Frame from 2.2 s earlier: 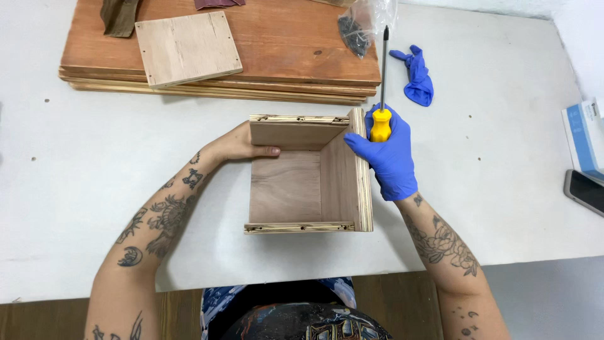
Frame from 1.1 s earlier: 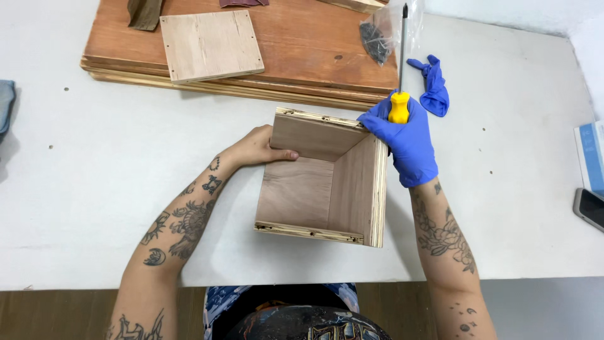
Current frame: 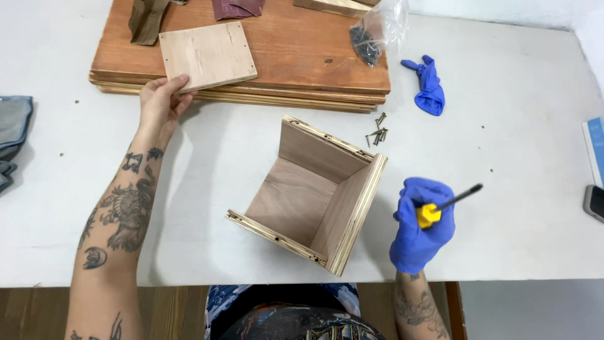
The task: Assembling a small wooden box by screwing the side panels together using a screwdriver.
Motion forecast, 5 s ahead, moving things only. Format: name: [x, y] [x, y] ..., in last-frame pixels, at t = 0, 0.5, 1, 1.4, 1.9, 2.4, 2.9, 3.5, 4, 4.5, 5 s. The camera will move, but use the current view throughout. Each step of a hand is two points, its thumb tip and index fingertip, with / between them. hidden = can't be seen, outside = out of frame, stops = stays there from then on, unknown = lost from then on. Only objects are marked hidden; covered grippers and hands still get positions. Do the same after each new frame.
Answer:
open plywood box: [310, 195] [310, 195] [311, 202] [313, 173] [317, 203] [317, 203] [316, 207] [317, 207] [325, 208] stops
square plywood panel with holes: [208, 57] [249, 76] [273, 131] [270, 66] [277, 103] [291, 134] [288, 142] [291, 146] [294, 150] stops
yellow-handled screwdriver: [436, 211] [452, 235] [326, 299] [261, 255] [416, 119] [379, 103] [366, 103] [365, 103] [356, 109] stops
left hand: [187, 74]/[174, 78] [227, 135]/[216, 93] [230, 166]/[217, 132] [233, 100]/[190, 38] [242, 119]/[169, 53] [257, 129]/[218, 65] [245, 112]/[247, 95] [240, 113]/[242, 97] [242, 116]/[243, 99] stops
right hand: [398, 193]/[405, 196] [412, 237]/[415, 224] [312, 266]/[314, 249] [262, 225]/[264, 209] [380, 130]/[384, 107] [354, 130]/[355, 97] [344, 132]/[347, 108] [349, 130]/[348, 108] [344, 137]/[339, 104] stops

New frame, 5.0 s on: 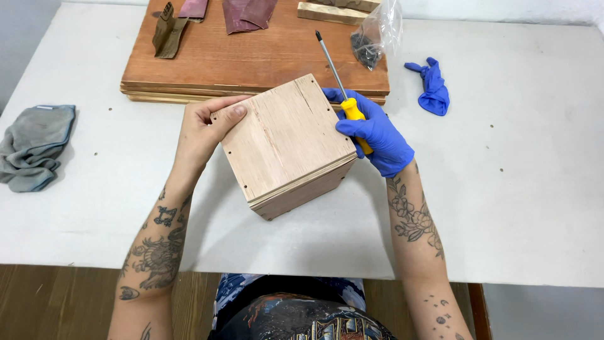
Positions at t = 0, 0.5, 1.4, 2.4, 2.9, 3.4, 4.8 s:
open plywood box: [300, 186] [299, 185] [300, 185] [299, 184] [299, 185] [299, 189] [325, 184]
square plywood panel with holes: [284, 137] [283, 136] [284, 133] [282, 137] [282, 137] [282, 142] [291, 154]
yellow-handled screwdriver: [346, 100] [345, 100] [346, 99] [367, 96] [363, 144] [348, 143] [375, 116]
left hand: [244, 111]/[245, 98] [246, 111]/[245, 97] [240, 106]/[243, 94] [265, 122]/[273, 91] [265, 120]/[271, 89] [266, 127]/[270, 98] [260, 165]/[249, 116]
right hand: [335, 127]/[333, 99] [335, 127]/[332, 97] [335, 128]/[331, 100] [343, 127]/[356, 101] [356, 172]/[352, 142] [344, 172]/[344, 151] [358, 143]/[360, 113]

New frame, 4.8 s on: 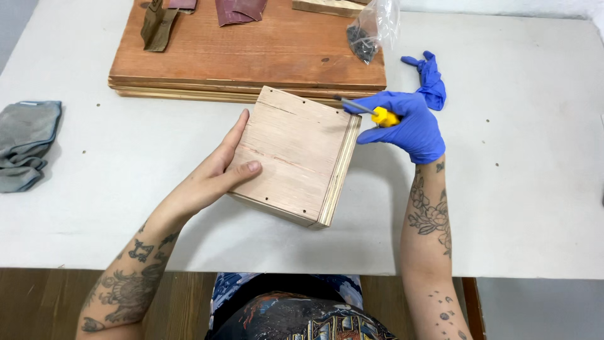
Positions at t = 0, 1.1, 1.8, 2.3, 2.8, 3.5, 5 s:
open plywood box: [326, 184] [331, 177] [331, 177] [333, 182] [331, 183] [356, 174] [367, 180]
square plywood panel with holes: [291, 153] [288, 152] [288, 152] [287, 155] [286, 156] [304, 167] [321, 167]
yellow-handled screwdriver: [375, 113] [399, 121] [389, 121] [439, 158] [400, 226] [426, 202] [437, 262]
metal screw: hidden hidden hidden [387, 165] [345, 214] [384, 209] [389, 207]
left hand: [258, 165]/[246, 114] [261, 212]/[258, 199] [242, 192]/[235, 173] [256, 194]/[230, 138] [262, 203]/[240, 144] [290, 231]/[262, 176] [277, 163]/[303, 159]
right hand: [358, 141]/[359, 110] [388, 127]/[392, 122] [388, 130]/[388, 128] [390, 170]/[401, 168] [357, 221]/[367, 222] [390, 209]/[395, 211] [394, 239]/[405, 221]

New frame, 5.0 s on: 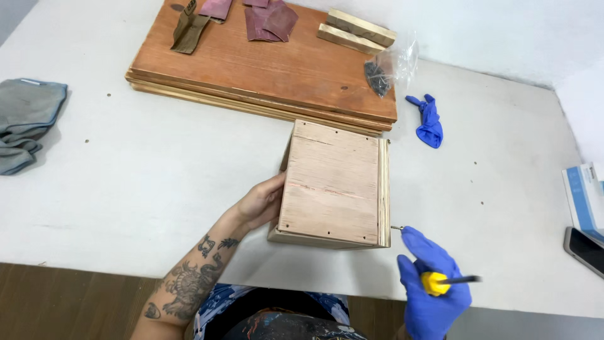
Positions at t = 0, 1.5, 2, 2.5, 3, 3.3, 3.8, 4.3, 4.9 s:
open plywood box: [376, 200] [368, 193] [344, 193] [315, 212] [305, 214] stops
square plywood panel with holes: [331, 183] [306, 183] [280, 174] [278, 162] [278, 170] [281, 167] [282, 169] [281, 168] [277, 169]
yellow-handled screwdriver: [442, 282] [375, 296] [396, 244] [326, 281] [281, 305] [278, 302] [280, 301] [286, 305] [296, 298]
metal screw: [397, 228] [397, 227] [379, 225] [317, 248] [286, 247] [285, 247] [288, 248] [287, 248] [283, 249]
left hand: [291, 174]/[315, 174] [299, 134]/[310, 142] [275, 136]/[286, 137] [279, 125]/[284, 137] [286, 133]/[284, 150] [289, 132]/[288, 145] stops
right hand: [400, 259]/[413, 242] [342, 279]/[362, 237] [352, 245]/[373, 211] [294, 271]/[312, 236] [279, 286]/[262, 270] [276, 285]/[259, 268] [278, 284]/[261, 269] [273, 285]/[261, 273] [285, 283]/[271, 269]

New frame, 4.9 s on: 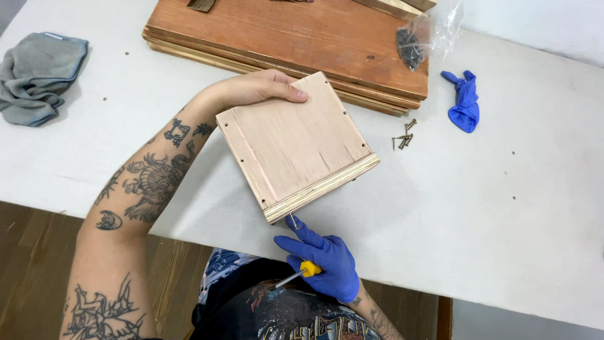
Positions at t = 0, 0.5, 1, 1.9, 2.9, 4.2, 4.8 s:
open plywood box: [319, 189] [318, 186] [319, 187] [319, 186] [320, 183] [323, 185] [363, 177]
square plywood panel with holes: [293, 139] [292, 137] [294, 137] [294, 136] [294, 133] [295, 136] [318, 151]
yellow-handled screwdriver: [303, 271] [320, 263] [327, 253] [334, 246] [330, 240] [340, 237] [373, 217]
metal screw: [293, 222] [291, 218] [296, 221] [294, 218] [286, 217] [292, 221] [370, 221]
left hand: [307, 97]/[310, 111] [292, 101]/[303, 105] [293, 99]/[298, 108] [291, 96]/[302, 106] [296, 91]/[306, 102] [295, 95]/[299, 105] [309, 153]/[313, 94]
right hand: [293, 255]/[280, 241] [304, 255]/[296, 236] [306, 249]/[300, 243] [310, 245]/[305, 240] [312, 239]/[308, 235] [317, 239]/[311, 227] [346, 229]/[358, 210]

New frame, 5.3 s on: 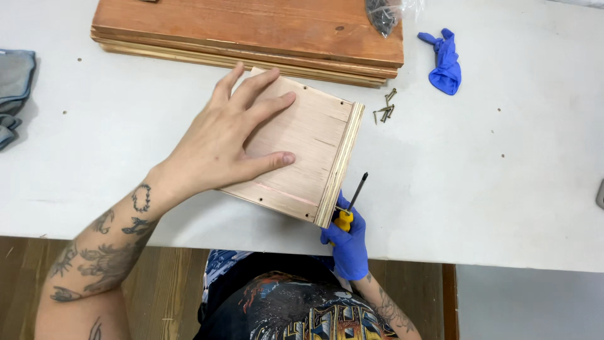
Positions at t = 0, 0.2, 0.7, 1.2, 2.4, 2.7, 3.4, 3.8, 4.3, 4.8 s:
open plywood box: [336, 168] [335, 169] [333, 170] [338, 168] [338, 168] [338, 168] [370, 156] [385, 158] [356, 155] [359, 152]
square plywood panel with holes: [283, 146] [279, 149] [283, 145] [287, 142] [286, 124] [280, 115] [312, 130] [326, 134] [300, 132] [302, 130]
yellow-handled screwdriver: [348, 212] [348, 211] [341, 213] [422, 240] [454, 250] [468, 246] [454, 224] [461, 229] [452, 238] [441, 238]
metal screw: [343, 211] [345, 210] [339, 212] [350, 208] [390, 215] [390, 215] [402, 218] [388, 206] [353, 205] [358, 202]
left hand: [291, 161]/[292, 98] [306, 139]/[303, 102] [331, 135]/[325, 91] [324, 161]/[324, 103] [251, 139]/[273, 108] [246, 134]/[264, 96] [280, 148]/[293, 82] [277, 149]/[294, 84] [258, 146]/[263, 87] [257, 144]/[265, 85]
right hand: [322, 223]/[332, 191] [321, 227]/[332, 195] [312, 222]/[327, 194] [421, 251]/[435, 227] [438, 256]/[438, 250] [440, 255]/[446, 247] [406, 229]/[414, 215] [411, 225]/[417, 216] [407, 232]/[413, 222] [437, 252]/[450, 233]

